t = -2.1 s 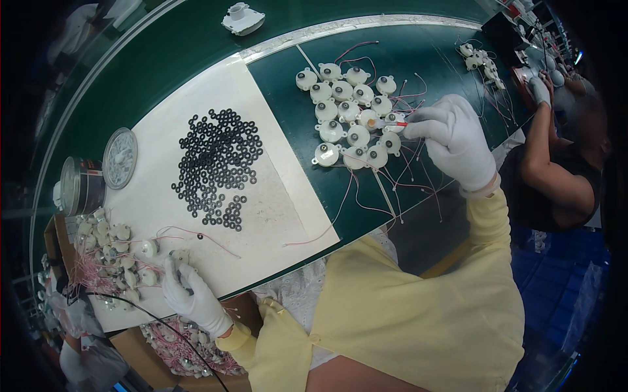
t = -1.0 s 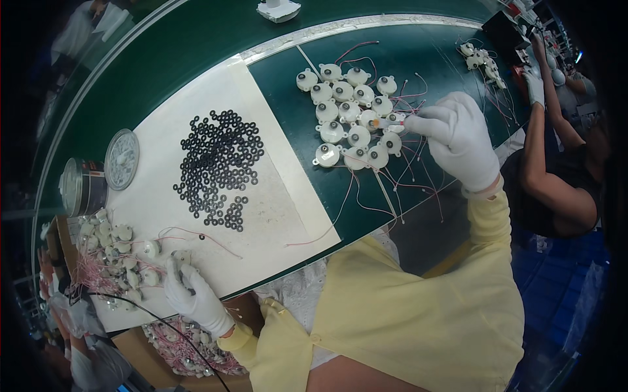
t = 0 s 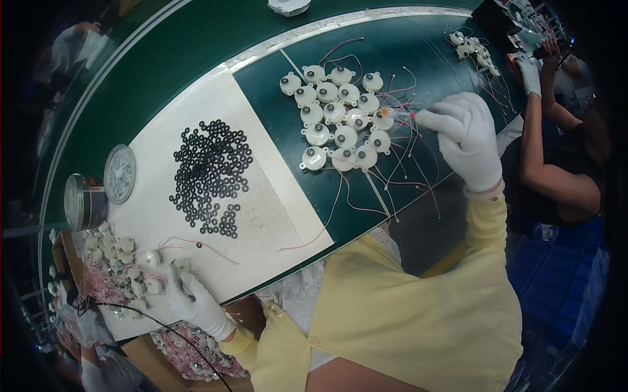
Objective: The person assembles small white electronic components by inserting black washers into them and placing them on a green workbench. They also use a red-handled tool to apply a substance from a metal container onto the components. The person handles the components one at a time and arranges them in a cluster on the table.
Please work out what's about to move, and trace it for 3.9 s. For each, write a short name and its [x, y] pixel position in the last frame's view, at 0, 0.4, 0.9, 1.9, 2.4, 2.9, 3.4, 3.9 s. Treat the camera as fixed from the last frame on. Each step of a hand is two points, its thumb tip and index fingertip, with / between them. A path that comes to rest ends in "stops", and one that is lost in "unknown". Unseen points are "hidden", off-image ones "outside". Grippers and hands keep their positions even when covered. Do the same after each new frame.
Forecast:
red-handled brush: [406, 115] [400, 114] [411, 115] [422, 119] [400, 140] [404, 141] [411, 138] [380, 150]
right hand: [442, 124]/[425, 120] [435, 122]/[418, 118] [448, 125]/[431, 119] [457, 122]/[444, 120] [436, 141]/[420, 141] [440, 142]/[424, 143] [448, 143]/[431, 140] [419, 149]/[401, 150]

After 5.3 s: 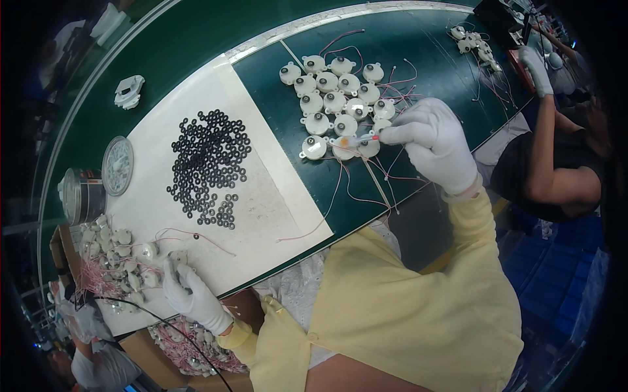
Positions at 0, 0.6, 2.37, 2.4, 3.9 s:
red-handled brush: [370, 138] [375, 136] [339, 125] [338, 126] [350, 123]
right hand: [409, 138]/[389, 138] [417, 138]/[396, 138] [383, 131]/[360, 126] [382, 131]/[359, 126] [391, 124]/[367, 116]

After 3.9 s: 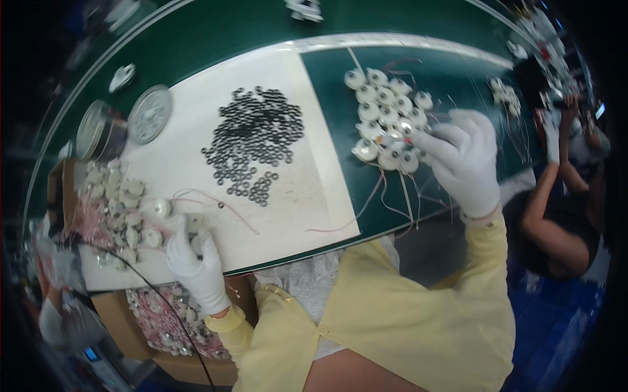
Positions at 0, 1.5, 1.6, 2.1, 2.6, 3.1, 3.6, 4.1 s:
red-handled brush: [403, 139] [169, 115] stops
cluster of white components with black washers: [389, 120] [389, 120] [389, 120] [389, 120] [407, 116] [502, 109] stops
left hand: [203, 232]/[184, 217] [176, 239]/[119, 182] [228, 215]/[185, 124] [324, 153]/[322, 81] [348, 139]/[346, 71] [460, 117]/[448, 81] [229, 231]/[198, 190] [181, 254]/[152, 237]
right hand: [436, 150]/[422, 137] [376, 258]/[356, 243] [363, 251]/[349, 232] [331, 225]/[334, 189] [339, 201]/[345, 164] [470, 164]/[473, 155] [464, 233]/[501, 140] unknown

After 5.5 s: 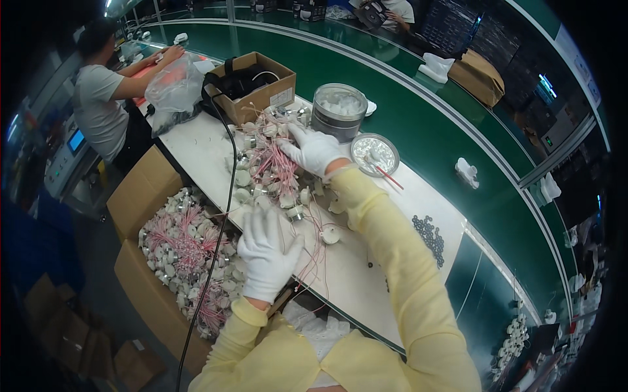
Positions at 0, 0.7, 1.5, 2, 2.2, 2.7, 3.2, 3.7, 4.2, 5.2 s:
white round component with wire: hidden hidden hidden [360, 194] [392, 158] [549, 230] [522, 310] [501, 314] [501, 314] [401, 314]
left hand: [299, 234]/[275, 203] [293, 233]/[270, 200] [360, 229]/[365, 215] [359, 252]/[360, 245] [356, 253]/[361, 241] [367, 257]/[397, 242] [342, 238]/[364, 234] [352, 237]/[362, 236] [348, 249]/[377, 250] [370, 267]/[372, 258]
right hand: [281, 145]/[289, 129] [267, 126]/[278, 114] [347, 177]/[361, 184] [353, 201]/[358, 183] [391, 164]/[384, 147] [563, 230]/[549, 184] [535, 310]/[519, 275] [512, 320]/[491, 281] [509, 316]/[495, 286] [386, 291]/[381, 306]

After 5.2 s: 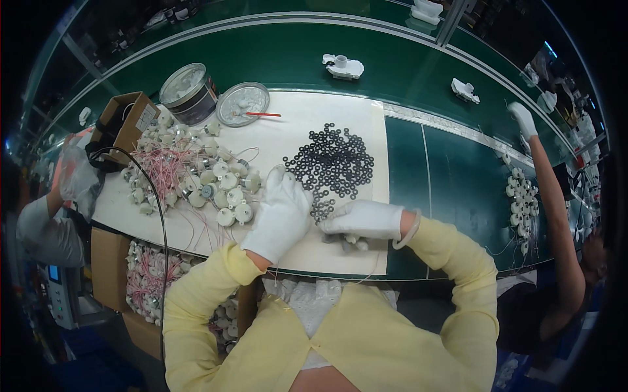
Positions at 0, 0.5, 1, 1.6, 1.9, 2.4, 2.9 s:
pile of black washers: [331, 166] [337, 167] [345, 170] [343, 171] [343, 171] [342, 175] [338, 173]
left hand: [300, 209]/[295, 199] [318, 168]/[306, 136] [350, 181]/[337, 145] [347, 192]/[338, 155] [349, 189]/[341, 153] [368, 172]/[357, 135] [375, 185]/[362, 147]
right hand: [321, 226]/[333, 242] [396, 154]/[398, 149] [387, 179]/[388, 157] [394, 182]/[404, 168] [396, 181]/[403, 175] [399, 176]/[405, 175] [392, 177]/[401, 175]

